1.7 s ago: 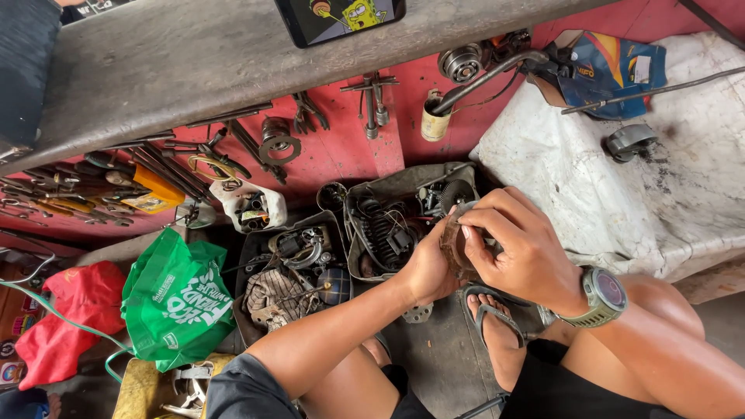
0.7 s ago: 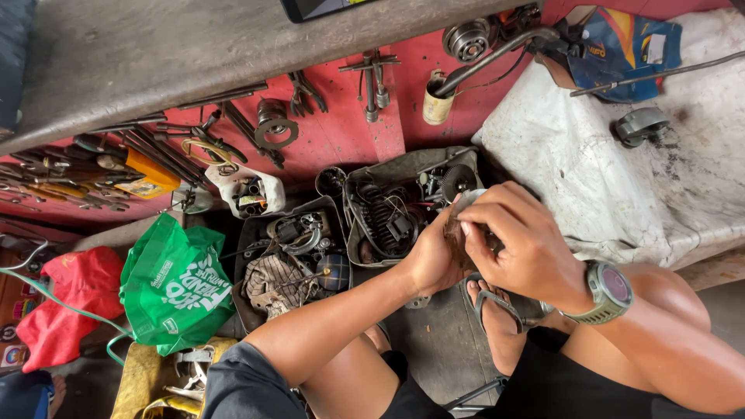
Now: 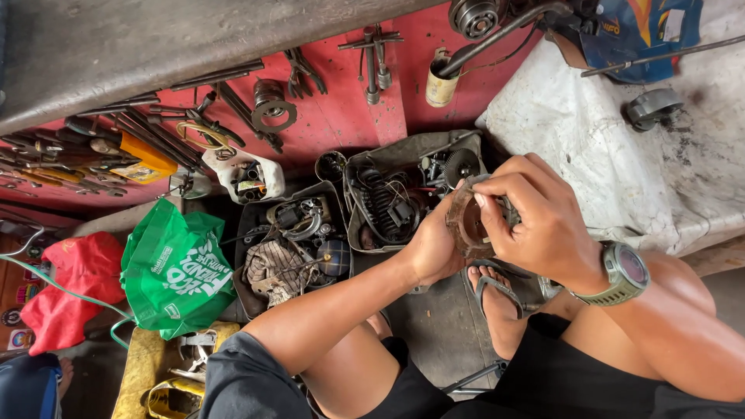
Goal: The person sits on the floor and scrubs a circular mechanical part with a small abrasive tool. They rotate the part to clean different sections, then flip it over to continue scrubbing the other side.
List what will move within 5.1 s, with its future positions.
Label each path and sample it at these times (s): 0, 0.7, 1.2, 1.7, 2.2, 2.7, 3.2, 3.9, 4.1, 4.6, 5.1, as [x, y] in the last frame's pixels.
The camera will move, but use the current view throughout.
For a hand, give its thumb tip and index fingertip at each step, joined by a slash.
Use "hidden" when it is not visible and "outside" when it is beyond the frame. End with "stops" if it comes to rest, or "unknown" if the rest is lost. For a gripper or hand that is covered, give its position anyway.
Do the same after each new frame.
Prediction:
left hand: [464, 183]/[502, 204] [457, 178]/[500, 190] [457, 186]/[499, 196] [457, 191]/[501, 201] [457, 194]/[498, 201] [456, 195]/[499, 210] [455, 194]/[500, 215] [459, 192]/[500, 222] stops
right hand: [485, 188]/[476, 192] [482, 194]/[470, 196] [472, 203]/[466, 204] [474, 203]/[468, 205] [478, 201]/[469, 208] [478, 196]/[473, 203] [477, 196]/[470, 201] [478, 203]/[469, 212] [476, 208]/[466, 219] stops

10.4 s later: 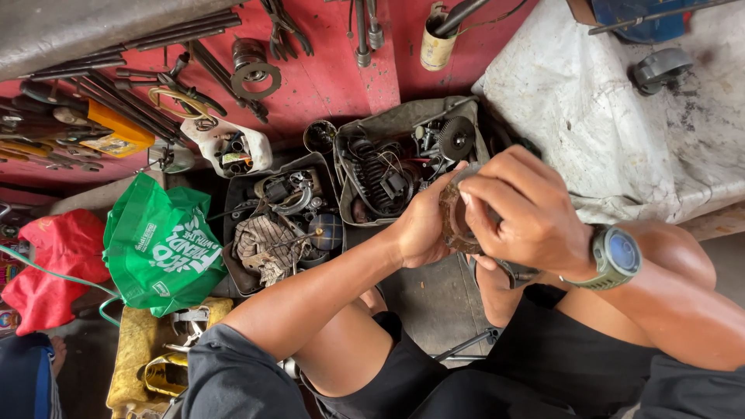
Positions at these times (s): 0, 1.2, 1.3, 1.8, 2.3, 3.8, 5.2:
circular metal ring part: [469, 208] [476, 210] [473, 208] [471, 212] [474, 210] [471, 208] [434, 213]
small flat abrasive tool: hidden [461, 184] hidden hidden hidden [456, 187] [467, 138]
left hand: [460, 158]/[483, 200] [464, 155]/[488, 197] [468, 150]/[486, 197] [471, 148]/[486, 199] [466, 157]/[490, 197] [462, 158]/[495, 200] [395, 165]/[466, 172]
right hand: [471, 185]/[462, 195] [477, 183]/[468, 193] [474, 188]/[465, 197] [469, 189]/[462, 198] [472, 183]/[464, 194] [472, 183]/[462, 195] [478, 144]/[480, 139]

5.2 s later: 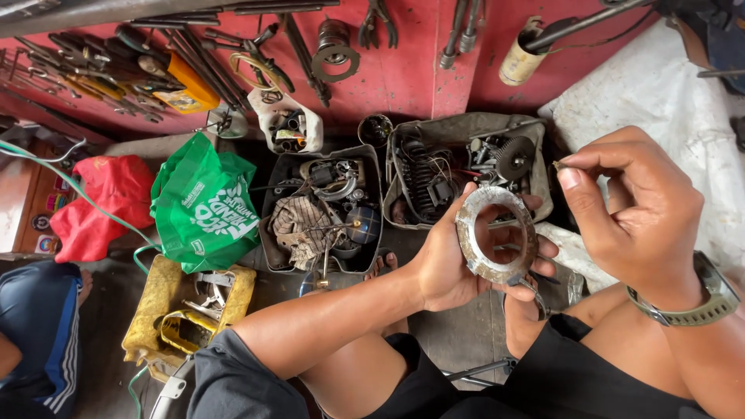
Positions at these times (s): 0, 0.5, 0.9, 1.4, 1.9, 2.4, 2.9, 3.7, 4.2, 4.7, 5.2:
circular metal ring part: [497, 234] [453, 203] [442, 196] [450, 199] [458, 202] [473, 200] [477, 197] [467, 196] [462, 191] [468, 200] [466, 191]
small flat abrasive tool: [559, 165] [477, 161] [465, 162] [456, 173] [460, 161] [467, 155] [479, 148] [471, 160] [471, 159] [476, 164] [493, 154]
left hand: [468, 176]/[542, 199] [420, 161]/[484, 170] [413, 163]/[468, 174] [420, 166]/[475, 172] [429, 167]/[485, 178] [448, 184]/[490, 181] [467, 210]/[486, 157] [466, 243]/[464, 147] [460, 240]/[459, 143] [468, 252]/[469, 147] [464, 238]/[461, 143]
right hand: [568, 173]/[575, 169] [489, 172]/[488, 163] [478, 173]/[473, 161] [468, 182]/[467, 174] [474, 178]/[471, 160] [481, 166]/[483, 160] [490, 161]/[495, 152] [491, 173]/[489, 155] [493, 175]/[483, 159] [485, 191]/[491, 168] [502, 173]/[514, 169]

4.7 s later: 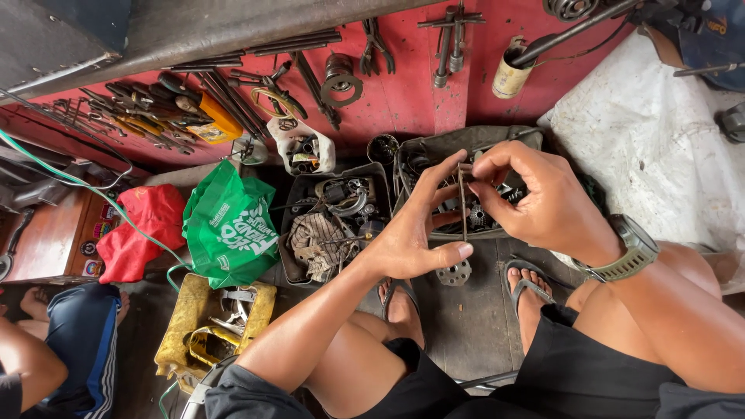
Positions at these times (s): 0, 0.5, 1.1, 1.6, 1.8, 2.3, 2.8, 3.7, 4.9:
circular metal ring part: [462, 203] [461, 196] [467, 194] [472, 190] [469, 188] [473, 190] [476, 198] [490, 191] [474, 185]
small flat abrasive tool: [467, 169] [483, 160] [492, 148] [496, 145] [491, 145] [493, 145] [503, 148] [518, 159] [509, 169]
left hand: [464, 251]/[462, 155] [462, 240]/[455, 152] [468, 237]/[463, 156] [475, 233]/[464, 154] [472, 227]/[465, 155] [474, 228]/[471, 154] [470, 226]/[477, 142] [491, 246]/[484, 135] [483, 236]/[472, 135]
right hand: [477, 194]/[480, 172] [493, 177]/[503, 172] [503, 163]/[503, 112] [506, 161]/[509, 107] [503, 158]/[514, 119] [506, 162]/[513, 113] [512, 164]/[533, 129] [529, 182]/[550, 176] [522, 187]/[539, 104]

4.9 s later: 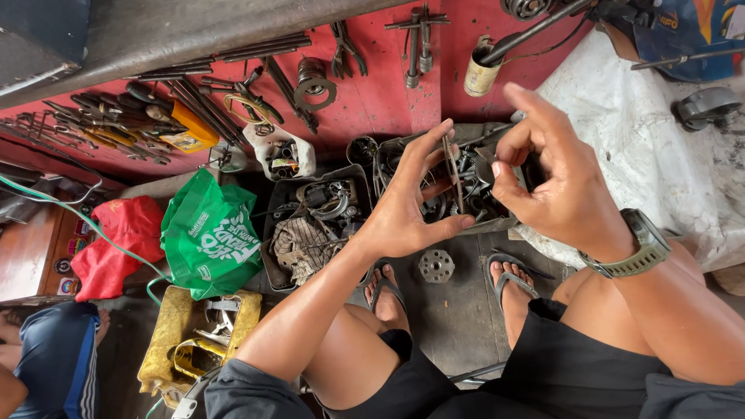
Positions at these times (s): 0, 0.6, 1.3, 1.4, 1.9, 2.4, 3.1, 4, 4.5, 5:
circular metal ring part: [453, 175] [459, 186] [457, 192] [455, 192] [458, 197] stops
small flat abrasive tool: [485, 156] [484, 162] [474, 182] [470, 194] [467, 186] [464, 197] [460, 204] [462, 200] [459, 208] [463, 208]
left hand: [465, 225]/[448, 125] [456, 235]/[466, 137] [449, 238]/[465, 149] [444, 238]/[462, 147] [447, 243]/[467, 153] [444, 240]/[462, 152] [443, 242]/[463, 152] [440, 245]/[463, 154] [457, 245]/[465, 158] [458, 248]/[463, 159]
right hand: [499, 173]/[509, 90] [502, 178]/[498, 161] [492, 182]/[484, 177] [489, 195]/[482, 190] [491, 183]/[478, 182] [489, 194]/[476, 195] [485, 202]/[471, 203] [482, 198]/[473, 198] [473, 213]/[469, 206] [479, 219]/[473, 210]

